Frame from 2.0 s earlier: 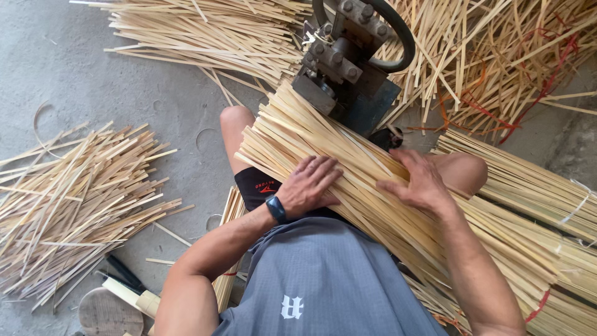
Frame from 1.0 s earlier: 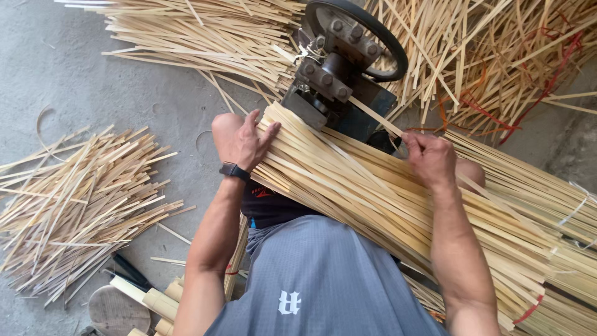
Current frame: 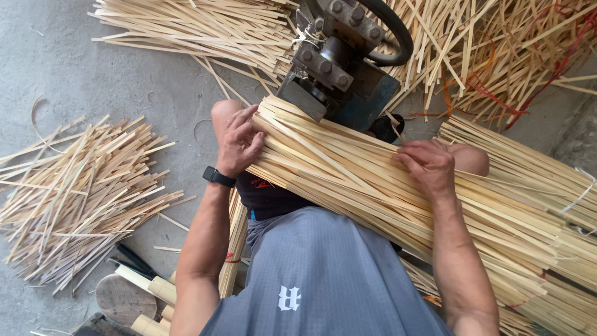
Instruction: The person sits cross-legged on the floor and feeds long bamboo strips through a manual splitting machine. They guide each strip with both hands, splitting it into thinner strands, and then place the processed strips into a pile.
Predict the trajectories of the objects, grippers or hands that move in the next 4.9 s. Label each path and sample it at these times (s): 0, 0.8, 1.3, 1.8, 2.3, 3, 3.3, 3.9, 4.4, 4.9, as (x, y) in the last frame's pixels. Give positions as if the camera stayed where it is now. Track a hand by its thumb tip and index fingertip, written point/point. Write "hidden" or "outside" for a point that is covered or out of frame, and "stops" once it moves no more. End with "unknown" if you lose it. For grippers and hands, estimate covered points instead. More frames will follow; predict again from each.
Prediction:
bamboo strip: (406, 151) (456, 165) (421, 135) (306, 48) hidden hidden hidden hidden hidden hidden
bamboo strip: hidden hidden hidden hidden (481, 163) (487, 192) (490, 201) hidden hidden hidden
bamboo strip: hidden hidden hidden hidden hidden hidden hidden hidden (365, 174) (588, 150)
left hand: (260, 136)/(262, 132) (280, 121)/(281, 113) (283, 119)/(281, 107) (283, 117)/(278, 102) (281, 112)/(274, 100) (284, 113)/(272, 95) (343, 175)/(360, 149) (301, 134)/(303, 127) (302, 139)/(303, 132) (310, 157)/(307, 136)
right hand: (397, 157)/(403, 156) (452, 159)/(450, 155) (405, 117)/(412, 128) (391, 149)/(402, 138) (481, 168)/(486, 165) (491, 192)/(489, 199) (489, 208)/(496, 211) (527, 51)/(514, 59) (352, 166)/(355, 164) (503, 130)/(508, 124)

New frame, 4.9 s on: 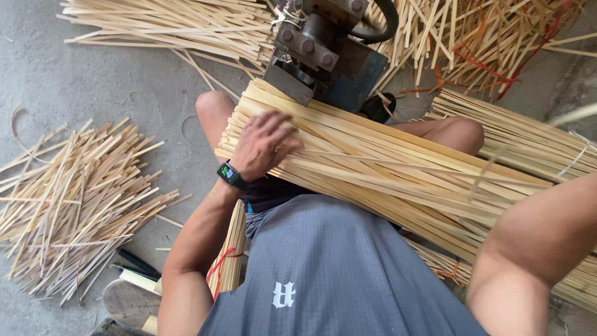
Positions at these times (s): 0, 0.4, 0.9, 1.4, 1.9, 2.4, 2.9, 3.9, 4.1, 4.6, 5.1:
bamboo strip: hidden hidden (390, 161) (470, 147) (443, 126) (249, 17) hidden hidden hidden hidden hidden
bamboo strip: hidden hidden hidden hidden hidden (390, 163) (436, 135) hidden hidden hidden hidden
bamboo strip: hidden hidden hidden hidden hidden (357, 180) (477, 158) hidden hidden hidden hidden
bamboo strip: hidden hidden hidden hidden hidden hidden hidden (450, 137) (432, 129) (427, 144) (418, 91)
left hand: (299, 147)/(293, 126) (298, 149)/(298, 143) (321, 144)/(318, 130) (279, 117)/(276, 110) (270, 103)/(273, 90) (278, 118)/(267, 99) (331, 170)/(328, 155) (281, 114)/(275, 108) (269, 110)/(266, 105) (329, 151)/(344, 136) (276, 128)/(276, 115)
right hand: (491, 103)/(495, 96) (512, 71)/(532, 44) (367, 154)/(367, 152) (410, 111)/(419, 134) (373, 89)/(382, 84) (368, 159)/(366, 149) (411, 124)/(416, 120) (452, 139)/(454, 140) (426, 132)/(433, 130) (425, 141)/(426, 143) (444, 105)/(442, 101)

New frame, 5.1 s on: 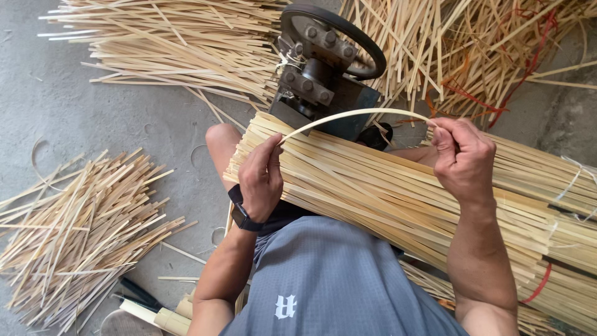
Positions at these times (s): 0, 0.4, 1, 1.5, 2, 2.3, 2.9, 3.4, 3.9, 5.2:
bamboo strip: (410, 114) (421, 117) (518, 7) hidden hidden hidden hidden hidden hidden hidden
bamboo strip: hidden hidden hidden (399, 159) (457, 158) (431, 149) (255, 47) hidden hidden hidden
bamboo strip: hidden hidden hidden hidden hidden hidden (406, 158) (424, 144) (257, 56) hidden
left hand: (279, 148)/(279, 136) (289, 153)/(293, 139) (300, 184)/(298, 172) (301, 169)/(299, 156) (275, 153)/(273, 143) (273, 136)/(271, 127) (272, 140)/(258, 121) (261, 131)/(257, 123) (267, 127)/(263, 122) (296, 146)/(289, 136)
right hand: (434, 126)/(432, 122) (477, 113)/(470, 111) (393, 128)/(391, 118) (391, 158)/(389, 148) (458, 160)/(463, 166) (404, 137)/(405, 132) (401, 153)/(402, 154) (361, 129)/(365, 122) (343, 173)/(342, 168) (355, 182)/(356, 172)

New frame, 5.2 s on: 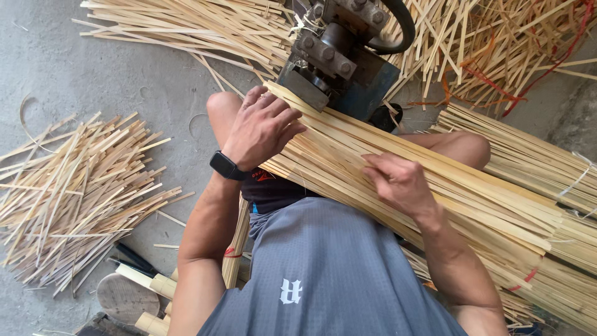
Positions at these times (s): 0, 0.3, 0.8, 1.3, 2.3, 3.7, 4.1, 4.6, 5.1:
bamboo strip: (382, 168) (396, 149) (474, 155) (400, 106) hidden hidden hidden hidden hidden
bamboo strip: hidden hidden hidden hidden (455, 134) (496, 45) hidden hidden hidden
bamboo strip: hidden hidden hidden hidden (424, 105) (424, 105) (395, 115) (449, 120) (357, 69)
left hand: (304, 128)/(297, 116) (291, 106)/(285, 88) (281, 78)/(278, 70) (280, 85)/(277, 78) (280, 98)/(275, 89) (264, 95)/(259, 81) (278, 106)/(272, 94) (297, 112)/(293, 100) (296, 112)/(291, 101)
right hand: (362, 170)/(363, 159) (380, 150)/(380, 141) (452, 138)/(460, 148) (366, 131)/(374, 122) (456, 138)/(460, 137) (507, 29)/(495, 25) (390, 114)/(392, 112) (452, 119)/(455, 122) (378, 129)/(377, 128)

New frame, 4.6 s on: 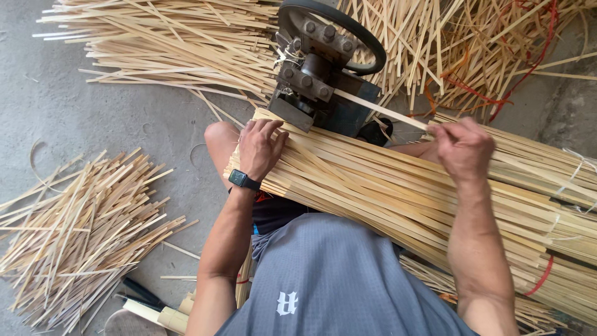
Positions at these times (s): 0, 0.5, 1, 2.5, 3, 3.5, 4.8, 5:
bamboo strip: (429, 128) (338, 89) hidden hidden hidden hidden hidden hidden
bamboo strip: hidden (376, 149) (399, 147) hidden hidden hidden hidden hidden
bamboo strip: hidden hidden hidden (417, 158) (436, 147) (248, 52) hidden hidden
bamboo strip: hidden hidden hidden hidden hidden hidden (437, 153) (384, 127)
left hand: (285, 134)/(280, 123) (284, 134)/(279, 124) (276, 124)/(269, 114) (265, 113)/(265, 96) (257, 92)/(255, 83) (257, 94)/(256, 88) (250, 86)/(249, 80) (253, 87)/(251, 81)
right hand: (433, 126)/(437, 128) (364, 142)/(364, 141) (400, 148)/(398, 150) (415, 156)/(414, 158) (381, 135)/(384, 124) (373, 152)/(375, 151) (393, 133)/(395, 126) (388, 132)/(391, 126)

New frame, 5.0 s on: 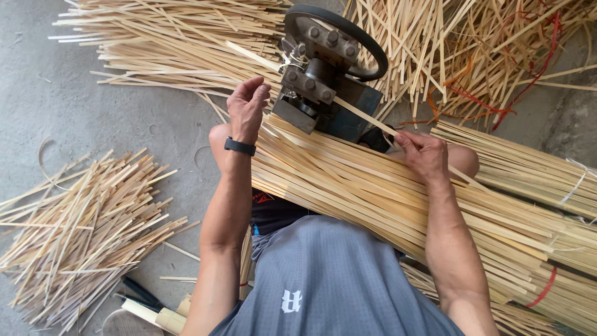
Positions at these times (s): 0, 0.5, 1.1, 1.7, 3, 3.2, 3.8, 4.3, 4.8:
bamboo strip: (392, 132) (214, 39) hidden hidden hidden hidden hidden hidden hidden
bamboo strip: hidden (403, 158) (441, 157) (254, 47) hidden hidden hidden hidden hidden
bamboo strip: hidden hidden hidden hidden (397, 130) (359, 107) hidden hidden hidden
handful of thin bamboo strands: hidden hidden hidden hidden hidden hidden (198, 31) (173, 35) (154, 49)
left hand: (264, 86)/(262, 80) (268, 84)/(267, 78) (269, 83)/(268, 78) (270, 84)/(270, 78) (273, 83)/(271, 77) (264, 77)/(260, 67) (230, 34)/(239, 40) (224, 45)/(233, 50) (206, 59)/(216, 62)
right hand: (396, 136)/(398, 131) (386, 152)/(389, 151) (379, 131)/(380, 123) (373, 150)/(378, 142) (392, 129)/(393, 127) (393, 128)/(393, 126) (381, 140)/(385, 142) (381, 137)/(382, 130) (460, 94)/(454, 86)

